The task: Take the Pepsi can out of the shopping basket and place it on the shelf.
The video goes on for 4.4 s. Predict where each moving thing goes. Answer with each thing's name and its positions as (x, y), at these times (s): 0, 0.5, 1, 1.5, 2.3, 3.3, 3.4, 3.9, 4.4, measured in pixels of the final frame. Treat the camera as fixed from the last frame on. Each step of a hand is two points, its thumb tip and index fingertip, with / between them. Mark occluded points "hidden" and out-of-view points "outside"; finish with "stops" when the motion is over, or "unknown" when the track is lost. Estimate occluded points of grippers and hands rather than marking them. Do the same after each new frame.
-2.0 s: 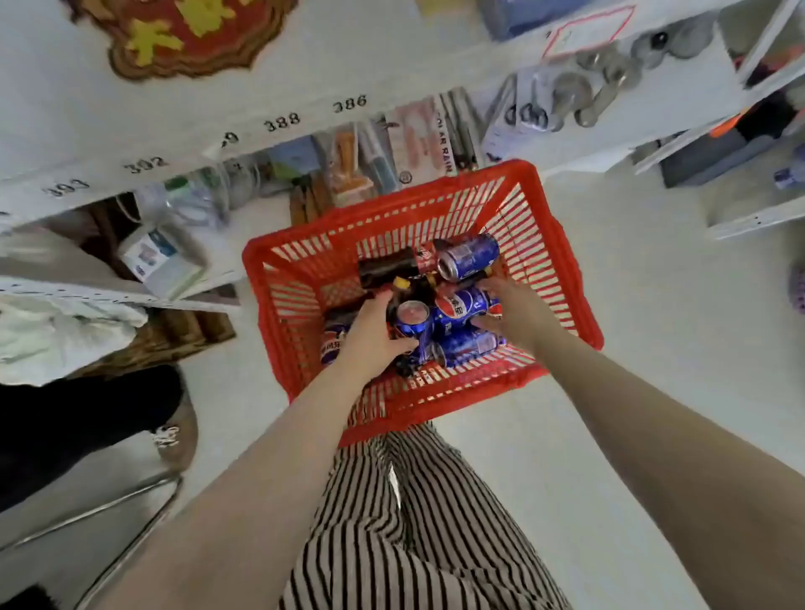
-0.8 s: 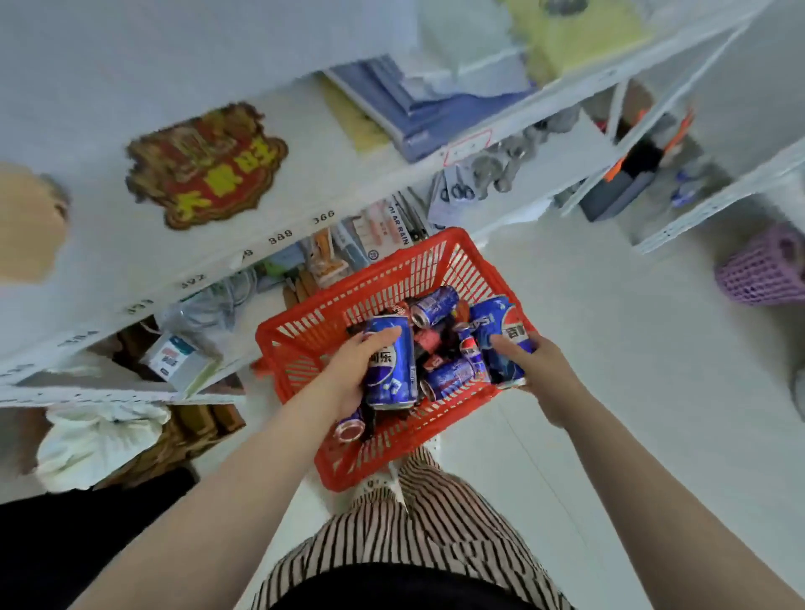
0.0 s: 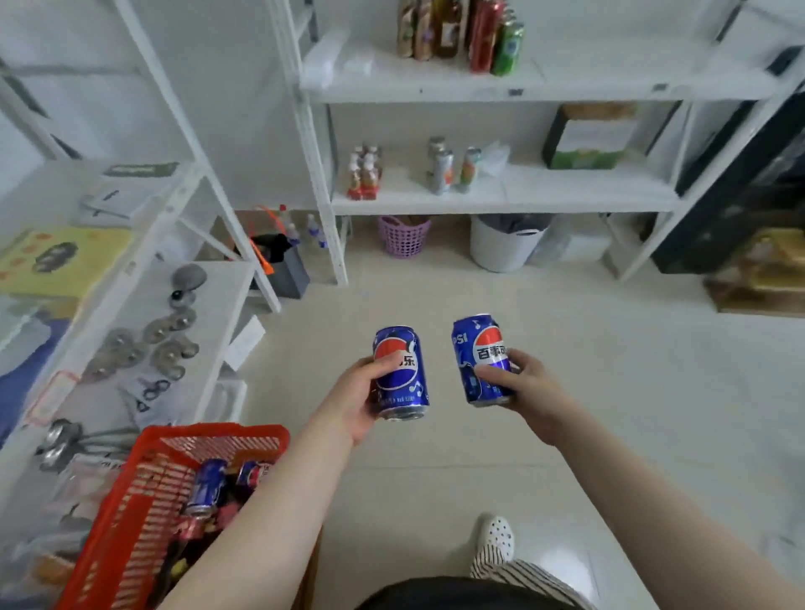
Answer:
blue Pepsi can: (400, 372) (541, 275) (555, 164) (595, 92) (567, 22) (547, 20) stops
blue Pepsi can: (483, 360) (614, 271) (618, 165) (642, 86) (607, 25) (581, 18) stops
left hand: (406, 360)/(404, 357) (549, 266)/(543, 268) (562, 159)/(557, 159) (600, 86)/(593, 90) (574, 26)/(559, 13) (556, 33)/(539, 27) (554, 35)/(538, 27) (553, 36)/(539, 26) (552, 35)/(527, 25)
right hand: (470, 374)/(477, 360) (607, 276)/(610, 276) (611, 168)/(616, 173) (637, 88)/(639, 94) (596, 35)/(611, 25) (571, 34)/(580, 21) (569, 32)/(579, 20) (566, 32)/(577, 20) (575, 31)/(589, 25)

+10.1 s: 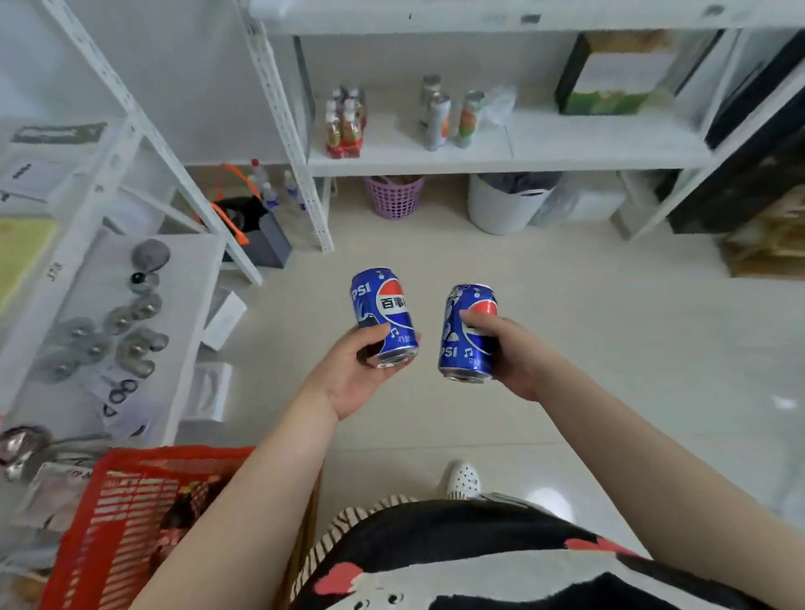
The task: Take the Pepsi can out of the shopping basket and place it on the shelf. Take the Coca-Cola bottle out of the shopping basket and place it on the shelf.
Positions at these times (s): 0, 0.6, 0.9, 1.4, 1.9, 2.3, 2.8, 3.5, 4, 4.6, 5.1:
blue Pepsi can: (384, 317) (527, 158) (564, 70) outside outside outside outside outside outside outside outside
blue Pepsi can: (468, 333) (595, 179) (617, 92) outside outside outside outside outside outside outside outside
left hand: (398, 333)/(405, 321) (541, 150)/(531, 176) (567, 80)/(562, 93) outside outside outside outside outside outside outside outside
right hand: (454, 319)/(451, 324) (586, 173)/(583, 185) (607, 86)/(607, 104) outside/(668, 8) outside outside outside outside outside outside outside

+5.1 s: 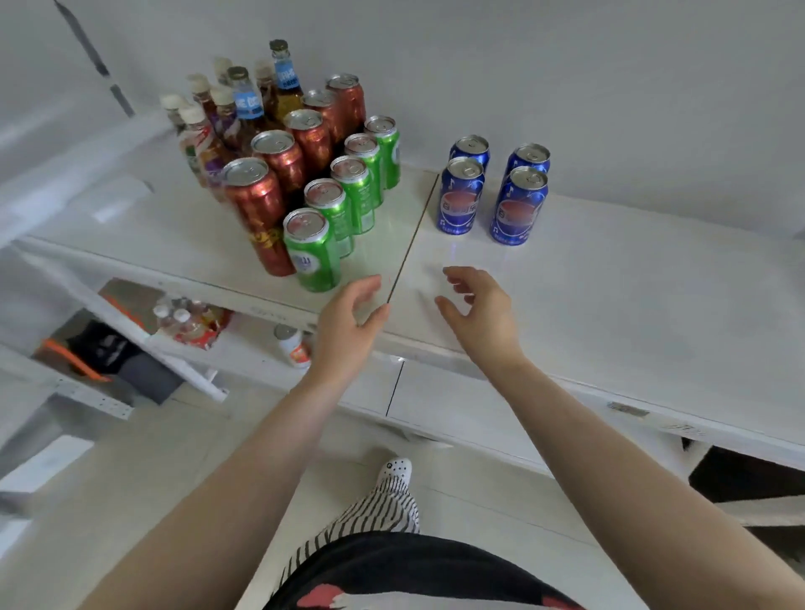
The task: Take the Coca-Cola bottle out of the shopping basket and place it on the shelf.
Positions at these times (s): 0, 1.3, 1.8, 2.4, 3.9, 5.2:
left hand: (387, 311)/(380, 283) outside outside outside outside outside
right hand: (440, 301)/(447, 273) outside outside outside outside outside

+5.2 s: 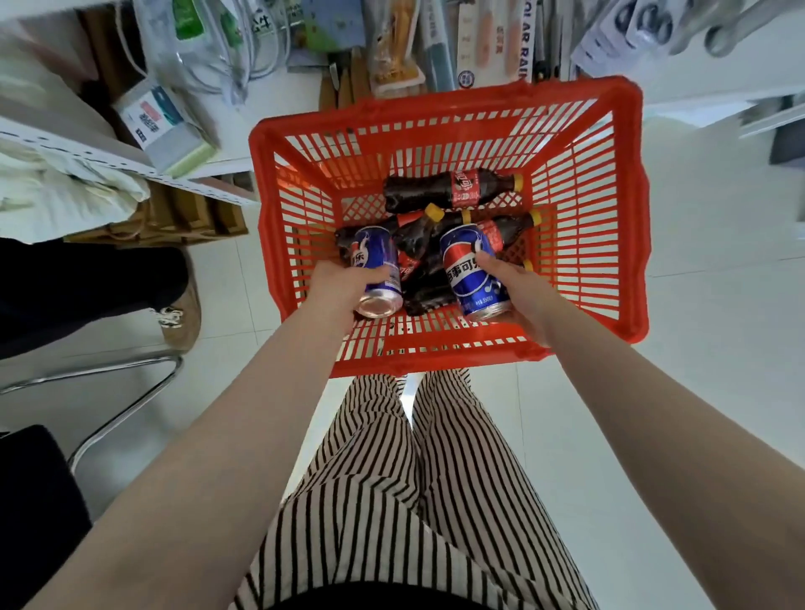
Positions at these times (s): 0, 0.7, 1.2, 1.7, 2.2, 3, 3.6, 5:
blue Pepsi can: (375, 270) (780, 340) outside outside outside outside outside outside
blue Pepsi can: (474, 272) outside outside outside outside outside outside outside
left hand: (390, 269)/(358, 267) outside/(788, 312) outside outside outside outside outside outside
right hand: (472, 255)/(472, 267) outside outside outside outside outside outside outside

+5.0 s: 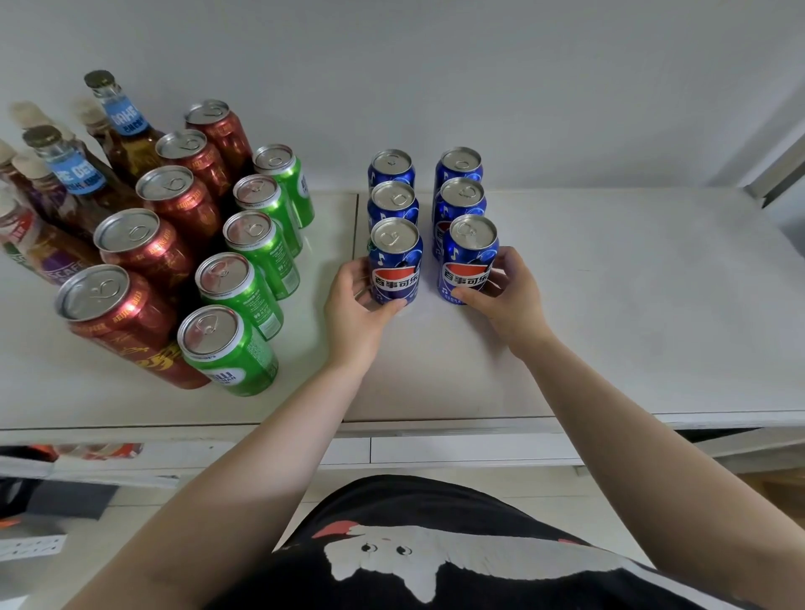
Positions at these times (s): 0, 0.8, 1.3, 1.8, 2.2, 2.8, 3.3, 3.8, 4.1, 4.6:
left hand: (405, 304)/(372, 267) (392, 327)/(358, 286) outside outside unknown
right hand: (453, 292)/(477, 258) (473, 327)/(504, 285) outside/(357, 585) outside unknown

